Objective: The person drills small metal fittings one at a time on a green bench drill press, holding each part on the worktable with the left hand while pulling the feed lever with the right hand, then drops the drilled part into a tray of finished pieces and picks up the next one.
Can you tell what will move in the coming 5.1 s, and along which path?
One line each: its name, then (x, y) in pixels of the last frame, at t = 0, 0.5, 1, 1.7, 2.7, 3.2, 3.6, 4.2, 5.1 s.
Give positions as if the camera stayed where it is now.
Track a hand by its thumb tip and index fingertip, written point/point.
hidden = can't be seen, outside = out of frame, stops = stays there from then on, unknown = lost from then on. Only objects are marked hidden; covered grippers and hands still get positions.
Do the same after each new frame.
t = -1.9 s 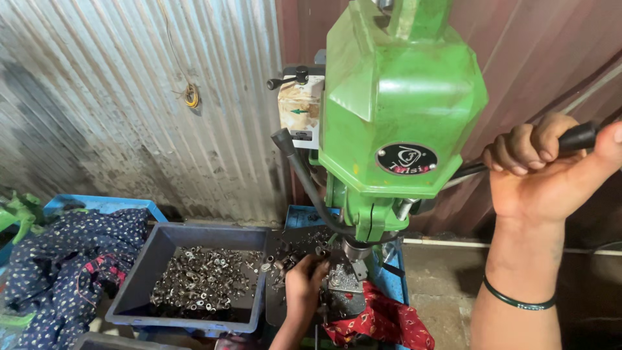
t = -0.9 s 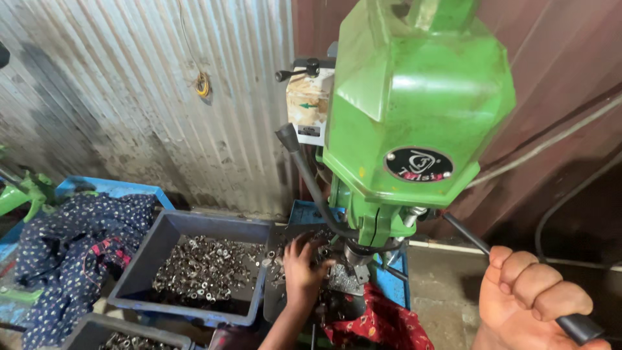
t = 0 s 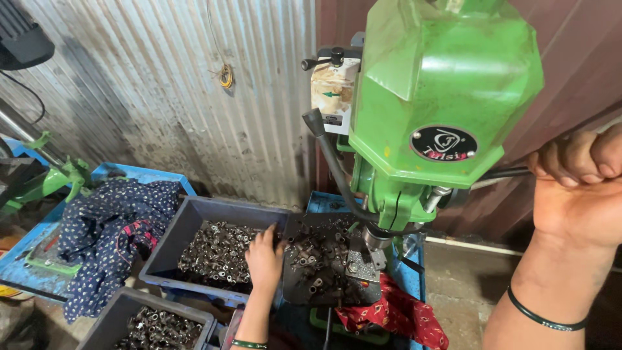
black drill press feed lever: (556, 169) (570, 169) (585, 167) (568, 201) (566, 207) (541, 234) (534, 247) (578, 202) (573, 151)
small metal fitting: hidden (290, 240) (354, 255) (360, 255) (358, 255) (359, 251) (352, 249) hidden hidden
left hand: (290, 237)/(274, 214) (297, 234)/(293, 225) (366, 254)/(361, 239) (362, 257)/(348, 238) (359, 254)/(351, 240) (361, 254)/(352, 241) (350, 248)/(331, 222) (327, 253)/(320, 238) (336, 247)/(330, 243)
right hand: outside/(606, 185) outside/(613, 198) outside outside/(603, 242) outside/(597, 251) outside/(575, 276) outside/(564, 288) outside/(610, 246) outside/(618, 171)

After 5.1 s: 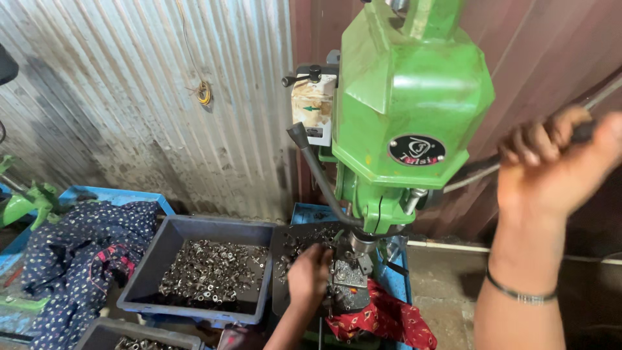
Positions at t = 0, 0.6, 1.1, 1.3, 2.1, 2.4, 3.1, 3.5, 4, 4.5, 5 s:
black drill press feed lever: (520, 152) (531, 148) (530, 148) (532, 147) (506, 246) (505, 247) (517, 167) (526, 167) (528, 166) (530, 208) (507, 241)
small metal fitting: (328, 250) (341, 262) (352, 265) (355, 265) (355, 258) (355, 259) (262, 250) hidden hidden hidden hidden
small metal fitting: hidden hidden hidden hidden hidden hidden hidden (280, 262) (345, 258) (356, 258) (356, 257)
left hand: (331, 248)/(325, 245) (338, 265)/(337, 254) (352, 267)/(346, 257) (352, 271)/(346, 258) (347, 259)/(347, 251) (346, 259)/(344, 251) (277, 253)/(272, 234) (288, 256)/(278, 241) (356, 258)/(349, 243) (363, 258)/(353, 241) (357, 260)/(349, 245)
right hand: (618, 138)/(554, 166) outside/(564, 154) outside/(565, 155) outside/(564, 155) (582, 294)/(541, 286) (590, 299)/(541, 285) (575, 143)/(560, 178) (608, 150)/(565, 183) outside/(565, 186) outside/(563, 238) (584, 293)/(541, 283)

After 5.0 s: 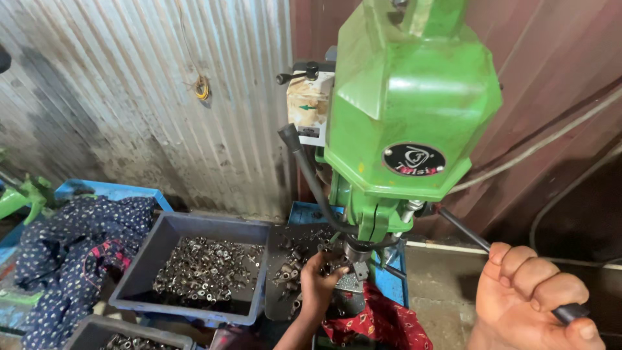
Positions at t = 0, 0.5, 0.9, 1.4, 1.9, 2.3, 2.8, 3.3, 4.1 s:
black drill press feed lever: (503, 259) (531, 197) (532, 186) (535, 206) (507, 261) (503, 260) (537, 174) (531, 173) (538, 171)
small metal fitting: hidden hidden (331, 270) (344, 273) (344, 266) (334, 267) (236, 261) hidden hidden
small metal fitting: hidden hidden hidden hidden hidden hidden hidden (275, 284) (335, 270)
left hand: (348, 269)/(339, 253) (334, 259)/(332, 260) (330, 274)/(328, 265) (340, 276)/(335, 267) (338, 266)/(327, 247) (328, 268)/(319, 251) (253, 263)/(238, 250) (285, 287)/(276, 270) (332, 274)/(330, 262)
right hand: (583, 320)/(538, 306) outside/(574, 215) outside/(577, 199) outside/(568, 238) (591, 323)/(542, 306) (607, 336)/(540, 304) outside/(582, 184) (598, 136)/(589, 173) outside/(589, 182)

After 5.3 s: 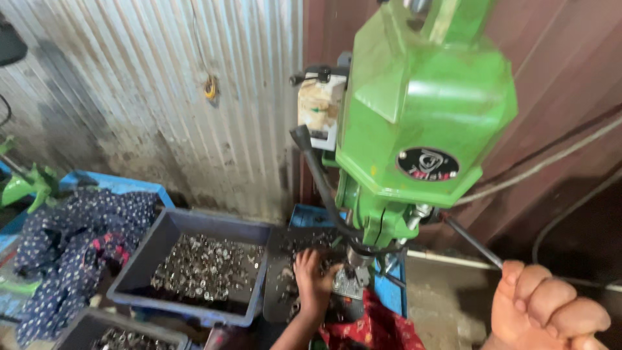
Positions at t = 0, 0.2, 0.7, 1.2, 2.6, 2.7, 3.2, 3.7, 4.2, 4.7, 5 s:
black drill press feed lever: (515, 272) (513, 276) (537, 230) (545, 186) (545, 160) (544, 159) (546, 158) (547, 179) (531, 269) (513, 286) (542, 223)
small metal fitting: (346, 266) (337, 264) (308, 259) hidden hidden hidden hidden hidden hidden hidden hidden
small metal fitting: hidden hidden hidden (336, 269) (332, 275) (336, 275) (345, 280) (346, 277) (347, 274) (345, 272) (340, 274)
left hand: (343, 265)/(331, 252) (329, 258)/(313, 244) (310, 257)/(302, 248) (343, 255)/(343, 278) (329, 277)/(326, 267) (333, 276)/(331, 266) (341, 283)/(335, 276) (342, 281)/(339, 270) (339, 277)/(341, 269) (336, 276)/(337, 266) (335, 276)/(334, 266)
right hand: (584, 334)/(553, 328) (580, 334)/(552, 330) outside/(580, 255) outside/(588, 204) outside/(580, 163) outside/(580, 163) outside/(577, 161) outside/(580, 193) outside/(565, 322) outside/(543, 342) outside/(576, 251)

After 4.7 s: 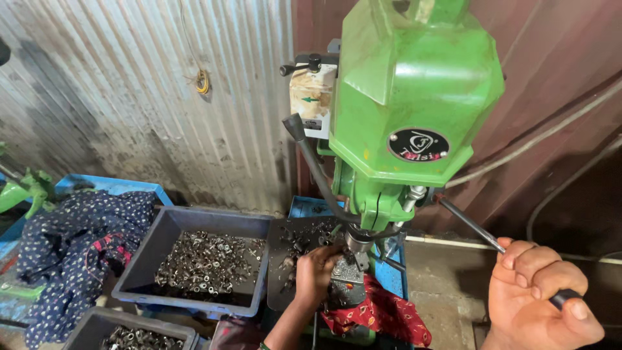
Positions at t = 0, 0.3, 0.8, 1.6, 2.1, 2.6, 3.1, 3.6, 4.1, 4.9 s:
black drill press feed lever: (503, 251) (528, 190) (527, 164) (529, 164) (513, 236) (502, 247) (532, 162) (532, 172) (515, 227) (532, 193)
small metal fitting: (346, 252) (342, 254) (265, 256) hidden hidden hidden hidden hidden hidden hidden
small metal fitting: hidden hidden hidden hidden hidden hidden (327, 248) (343, 260) (345, 250) (331, 247)
left hand: (338, 256)/(339, 246) (337, 255)/(336, 247) (281, 259)/(272, 247) (348, 256)/(342, 241) (349, 261)/(342, 245) (338, 253)/(335, 246) (329, 250)/(326, 249) (335, 267)/(330, 260) (339, 252)/(334, 241) (332, 253)/(327, 240)
right hand: (581, 304)/(532, 299) (621, 195)/(559, 213) (609, 141)/(554, 172) outside/(570, 183) (607, 283)/(545, 282) (579, 301)/(531, 294) outside/(564, 184) outside/(562, 195) (614, 274)/(550, 268) (620, 211)/(563, 228)

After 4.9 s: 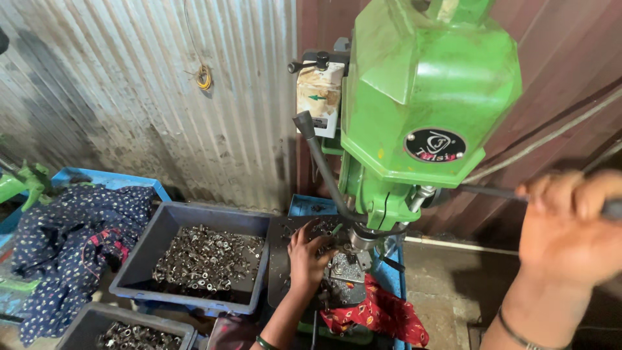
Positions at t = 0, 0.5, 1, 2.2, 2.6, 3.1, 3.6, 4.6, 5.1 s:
black drill press feed lever: (540, 198) (539, 160) (542, 159) (541, 157) (542, 155) (543, 154) (546, 155) (543, 155) (529, 222)
small metal fitting: (336, 247) (273, 231) hidden hidden hidden hidden hidden hidden hidden
left hand: (337, 253)/(332, 240) (286, 233)/(280, 217) (306, 242)/(298, 228) (348, 257)/(344, 246) (354, 250)/(350, 241) (325, 255)/(321, 246) (336, 238)/(325, 227) (349, 254)/(344, 244) (351, 252)/(346, 242)
right hand: outside/(571, 234) (609, 140)/(577, 174) outside/(577, 175) outside/(575, 175) outside/(577, 174) outside/(569, 175) outside/(575, 175) outside/(579, 175) outside/(565, 262)

